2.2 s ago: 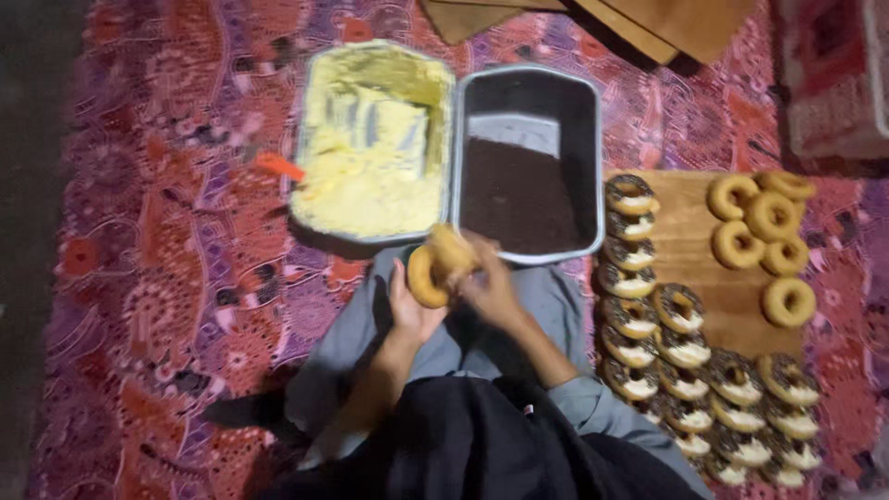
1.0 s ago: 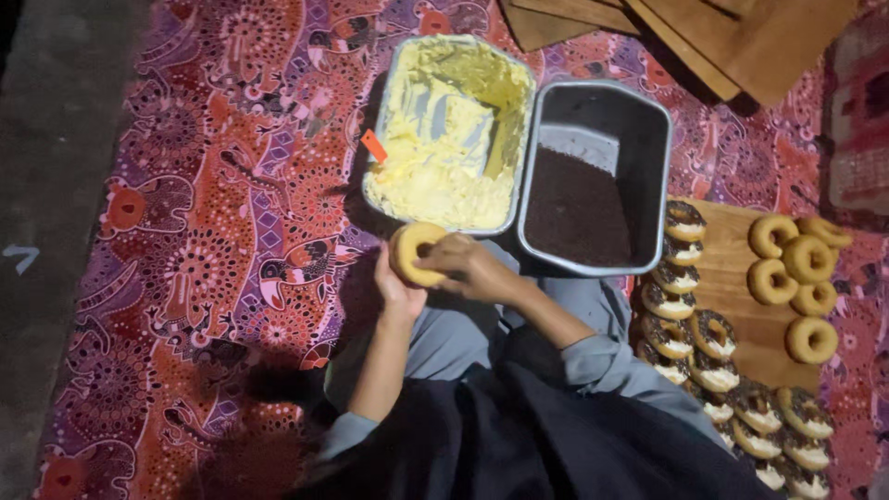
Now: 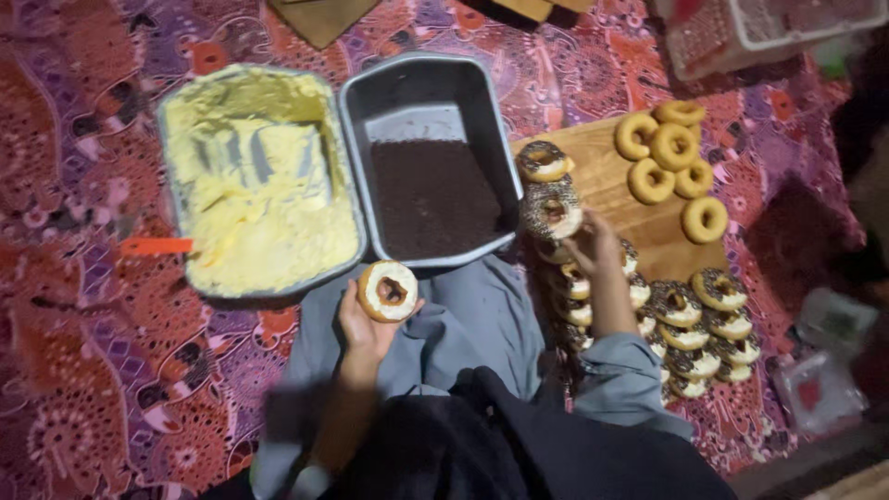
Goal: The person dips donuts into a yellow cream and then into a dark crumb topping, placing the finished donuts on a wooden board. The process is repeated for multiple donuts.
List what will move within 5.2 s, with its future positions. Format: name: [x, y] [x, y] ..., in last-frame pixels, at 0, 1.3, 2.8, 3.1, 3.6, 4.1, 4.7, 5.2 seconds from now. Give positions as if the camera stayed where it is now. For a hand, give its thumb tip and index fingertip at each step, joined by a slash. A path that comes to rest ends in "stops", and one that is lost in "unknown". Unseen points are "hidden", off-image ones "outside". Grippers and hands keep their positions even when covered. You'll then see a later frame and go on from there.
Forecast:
ring donut: [551, 212] [606, 229] stops
ring donut: [388, 290] [448, 210] [599, 200] stops
ring donut: [650, 179] [650, 179] [650, 179] [646, 187] [383, 237] [248, 293] [269, 267] [346, 241]
ring donut: [674, 146] [674, 146] [685, 143] [674, 177] [340, 291] [262, 318] [291, 305] [341, 296]
left hand: [350, 281]/[385, 267] [357, 282]/[373, 278] [372, 286]/[386, 285] [384, 278]/[395, 276] [335, 281]/[335, 270] [232, 320]/[255, 299] [248, 308]/[270, 282] [295, 286]/[320, 268]
right hand: [583, 210]/[572, 201] [462, 210]/[459, 200] [696, 146]/[701, 151] [669, 165]/[691, 165] [381, 247]/[376, 232] [270, 290]/[251, 274] [298, 297]/[280, 273] [344, 281]/[338, 247]

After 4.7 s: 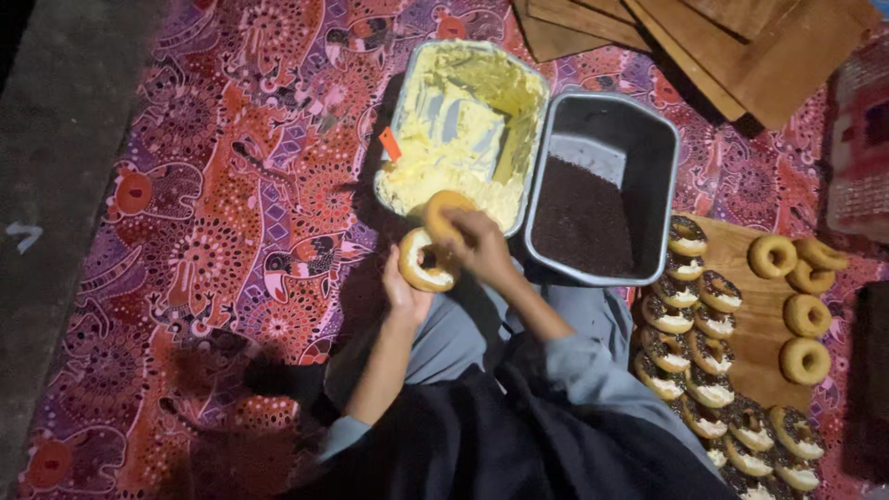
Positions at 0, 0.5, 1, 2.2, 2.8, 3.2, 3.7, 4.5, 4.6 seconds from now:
ring donut: [450, 218] [530, 226] [571, 233] [739, 269] stops
ring donut: [428, 260] [475, 273] [494, 279] [573, 314] [584, 233] [748, 273] [740, 240] stops
ring donut: [772, 256] [772, 256] [772, 256] [772, 256] [772, 256] [772, 256] [778, 254] [796, 333] [730, 314]
ring donut: [804, 360] [804, 360] [804, 360] [804, 360] [804, 360] [804, 360] [804, 360] [832, 343] [759, 314]
left hand: [389, 245]/[416, 233] [436, 247]/[461, 241] [455, 255]/[480, 252] [539, 275]/[561, 285] [470, 265]/[482, 265] [453, 258]/[472, 257] [458, 260]/[475, 261] [484, 260]/[499, 266] [520, 284]/[530, 281]
right hand: [449, 255]/[446, 229] [497, 260]/[507, 230] [565, 249]/[566, 228] [602, 286]/[578, 277] [585, 251]/[582, 235] [767, 294]/[762, 289] [774, 263]/[770, 270] [809, 334]/[829, 338] [732, 319]/[746, 305]

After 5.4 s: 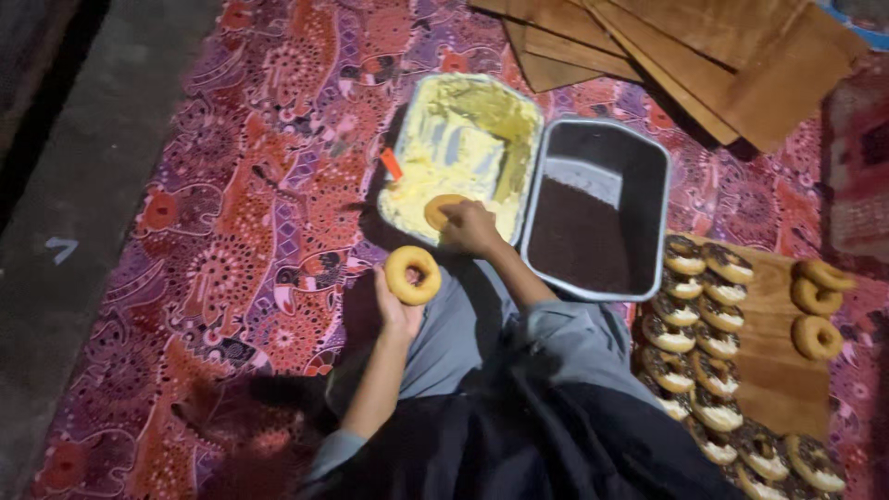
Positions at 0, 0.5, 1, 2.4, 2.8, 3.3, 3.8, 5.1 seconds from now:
ring donut: [413, 275] [410, 264] [416, 262] [472, 294] [479, 289] [530, 337] [569, 252] [762, 397]
ring donut: [444, 211] [429, 228] [447, 254] [601, 276] [783, 414] [761, 430] stops
left hand: [373, 265]/[400, 256] [374, 258]/[408, 245] [389, 249]/[419, 243] [442, 276]/[472, 274] [452, 270]/[484, 271] [516, 309]/[540, 318] [476, 289]/[493, 293] [478, 287]/[498, 287]
right hand: [444, 232]/[438, 213] [432, 245]/[430, 224] [452, 280]/[442, 252] [621, 283]/[617, 270] [795, 435]/[812, 429] [682, 370]/[670, 357] [572, 255]/[577, 245] [840, 384]/[835, 395]

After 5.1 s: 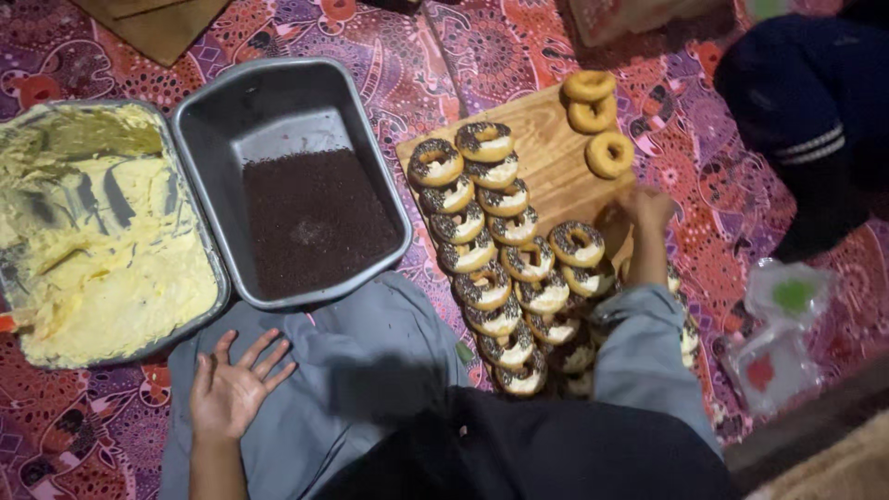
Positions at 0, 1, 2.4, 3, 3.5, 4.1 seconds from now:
ring donut: [608, 154] [478, 227] [146, 380] [154, 366] [246, 347] [226, 347]
ring donut: [589, 86] [455, 218] [36, 416] [71, 384] [310, 227] [555, 194]
left hand: [199, 354]/[233, 331] [258, 345]/[292, 320] [129, 375]/[137, 350] [114, 368]/[151, 333] [201, 345]/[238, 319] [181, 351]/[221, 320]
right hand: [629, 186]/[632, 195] [488, 226]/[482, 214] [113, 375]/[85, 365] [159, 387]/[122, 361] [340, 223]/[333, 203] [581, 195]/[579, 188]

